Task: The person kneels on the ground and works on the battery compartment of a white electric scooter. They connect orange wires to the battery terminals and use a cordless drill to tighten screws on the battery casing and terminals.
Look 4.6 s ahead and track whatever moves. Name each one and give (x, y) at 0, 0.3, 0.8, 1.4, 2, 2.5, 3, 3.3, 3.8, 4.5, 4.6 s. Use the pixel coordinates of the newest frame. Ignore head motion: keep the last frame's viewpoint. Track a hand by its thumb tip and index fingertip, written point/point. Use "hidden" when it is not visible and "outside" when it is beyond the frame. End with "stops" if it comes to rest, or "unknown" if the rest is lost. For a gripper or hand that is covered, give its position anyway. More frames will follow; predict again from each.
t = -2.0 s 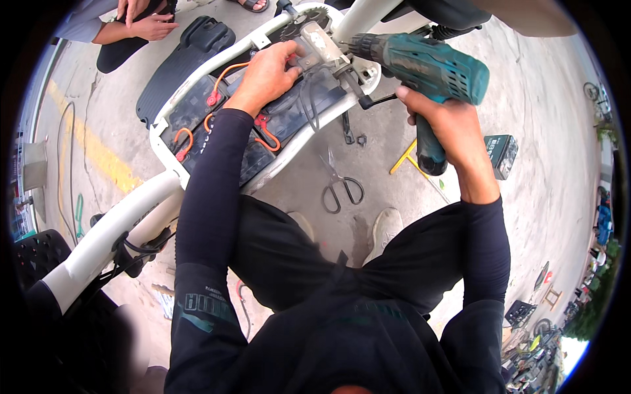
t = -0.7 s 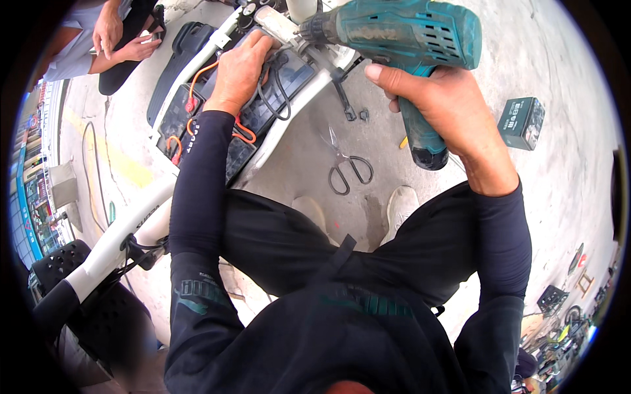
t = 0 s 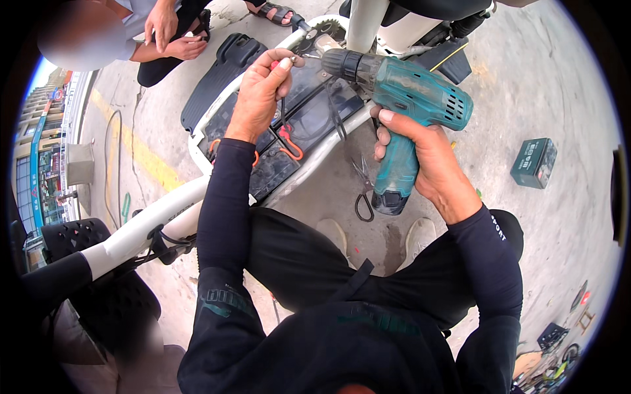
teal cordless drill: (406, 103) (406, 103) (413, 112) (406, 137) (397, 137) (399, 137) (401, 134) (398, 136) (323, 47) (293, 39) (295, 39)
black cable with red terminal cap: (283, 103) (284, 100) (284, 80) (299, 73) (287, 89) (295, 82) (312, 76) (321, 68) (305, 76) (309, 80) (310, 78)
left hand: (287, 61)/(295, 56) (286, 59)/(294, 51) (299, 60)/(306, 52) (308, 67)/(318, 56) (286, 49)/(305, 65) (292, 60)/(311, 56) (314, 64)/(326, 61) (323, 73)/(324, 62) (307, 79)/(300, 68) (313, 82)/(308, 73) (313, 81)/(309, 73)
right hand: (382, 113)/(375, 112) (383, 117)/(374, 116) (386, 132)/(385, 121) (401, 152)/(383, 149) (386, 151)/(371, 147) (379, 148)/(368, 145) (378, 142)/(369, 138) (368, 147)/(373, 137) (345, 78)/(350, 59) (326, 59)/(337, 43) (329, 57)/(340, 42)

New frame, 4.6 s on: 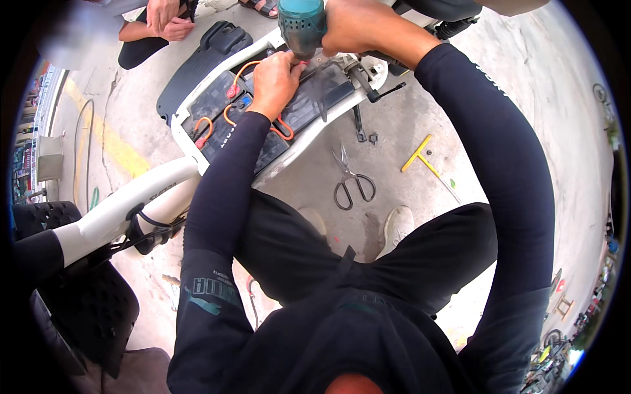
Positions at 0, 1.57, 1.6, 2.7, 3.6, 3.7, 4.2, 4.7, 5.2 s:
teal cordless drill: (302, 22) (326, 23) (329, 23) (330, 20) (335, 21) (334, 21) (339, 22) (338, 25) (331, 28)
black cable with red terminal cap: (302, 64) (315, 64) (314, 64) (316, 64) (318, 64) (316, 64) (316, 63) (318, 63) (311, 62)
left hand: (304, 67)/(300, 59) (311, 69)/(309, 65) stops
right hand: (332, 41)/(342, 30) (354, 39)/(358, 32) (356, 40)/(360, 34) (357, 37)/(358, 32) (361, 39)/(357, 32) (360, 39)/(355, 33) (364, 39)/(360, 33) stops

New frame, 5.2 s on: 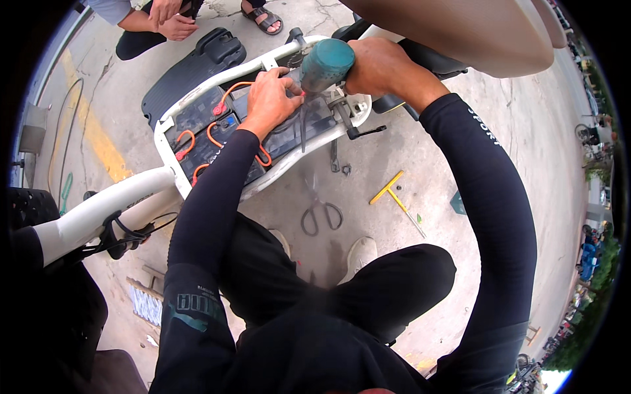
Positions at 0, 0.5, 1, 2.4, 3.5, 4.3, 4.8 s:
teal cordless drill: (325, 65) (320, 67) (362, 93) (411, 255) (456, 226) (369, 197) (322, 157)
left hand: (299, 101)/(294, 96) (296, 105)/(294, 99) (278, 83)/(277, 78) (260, 77)/(260, 84) (242, 107)/(249, 100) (246, 113)/(250, 107) (256, 119)/(261, 118)
right hand: (355, 80)/(351, 70) (350, 86)/(346, 75) (392, 109)/(392, 96) (412, 266)/(414, 264) (448, 235)/(450, 228) (335, 250)/(326, 205) (300, 194)/(297, 172)

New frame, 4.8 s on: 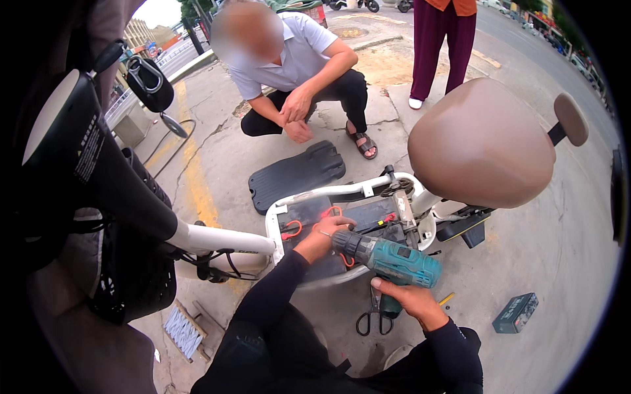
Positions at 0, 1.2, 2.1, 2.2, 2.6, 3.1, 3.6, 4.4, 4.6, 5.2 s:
teal cordless drill: (394, 262) (401, 248) (406, 239) (407, 239) (403, 241) (396, 239) (399, 237) (383, 201) (379, 193) (376, 190)
left hand: (351, 228)/(354, 228) (351, 224)/(351, 221) (356, 218)/(355, 216) (356, 218)/(356, 215) (356, 220)/(357, 216) (356, 222)/(358, 217) (358, 221)/(359, 215) (359, 213)/(360, 212) (360, 211)/(360, 212) (357, 217)/(359, 209)
right hand: (375, 282)/(375, 269) (384, 266)/(385, 249) (389, 250)/(394, 246) (389, 252)/(393, 245) (386, 255)/(390, 243) (387, 255)/(389, 238) (395, 254)/(395, 238) (385, 225)/(391, 216) (385, 220)/(391, 207) (384, 218)/(390, 210)

